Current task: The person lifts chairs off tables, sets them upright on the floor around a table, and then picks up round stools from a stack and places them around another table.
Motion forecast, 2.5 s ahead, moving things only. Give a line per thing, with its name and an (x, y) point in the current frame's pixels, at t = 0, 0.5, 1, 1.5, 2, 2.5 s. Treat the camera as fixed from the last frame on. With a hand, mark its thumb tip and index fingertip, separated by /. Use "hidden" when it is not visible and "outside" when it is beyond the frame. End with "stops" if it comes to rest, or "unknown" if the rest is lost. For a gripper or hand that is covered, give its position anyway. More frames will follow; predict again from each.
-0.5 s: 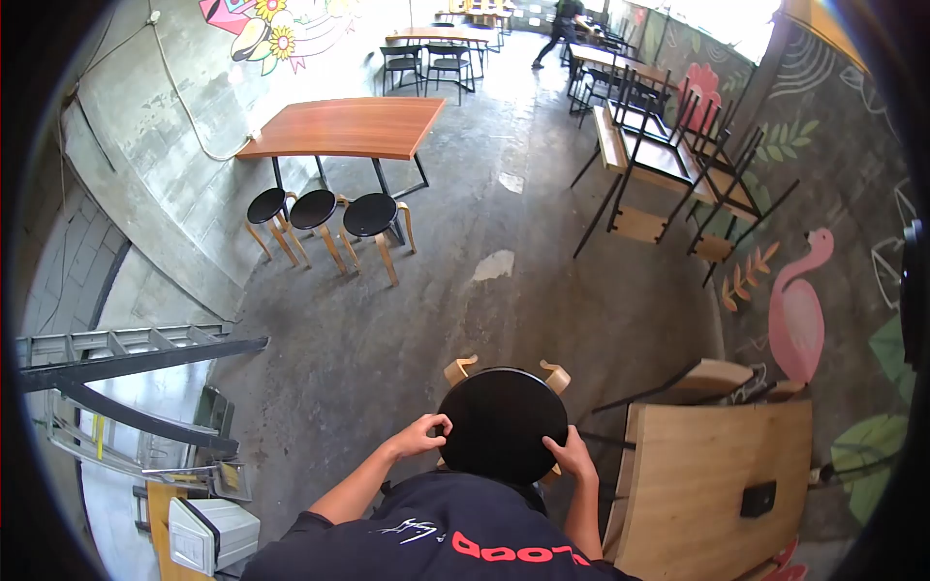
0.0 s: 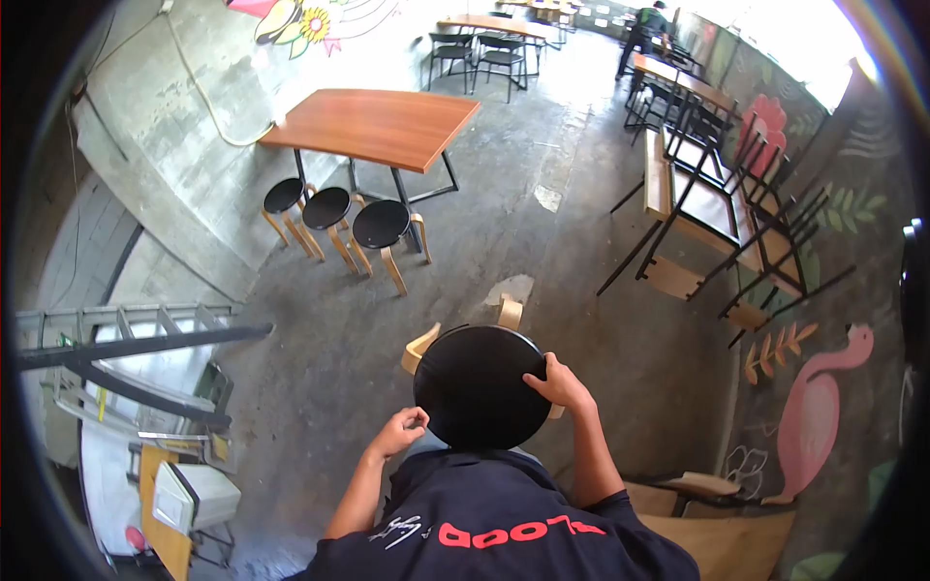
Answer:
round black stool with wooden legs: (482, 386) (548, 281) (571, 207) (567, 132) (557, 100) (541, 79)
left hand: (426, 432)/(426, 426) (493, 302)/(494, 300) (529, 199)/(528, 200) (545, 148)/(543, 148) (535, 107)/(534, 107) (525, 78)/(523, 77)
right hand: (527, 379)/(548, 366) (587, 284)/(602, 279) (608, 225)/(613, 229) (592, 122)/(593, 128) (583, 95)/(586, 100) (567, 81)/(570, 85)

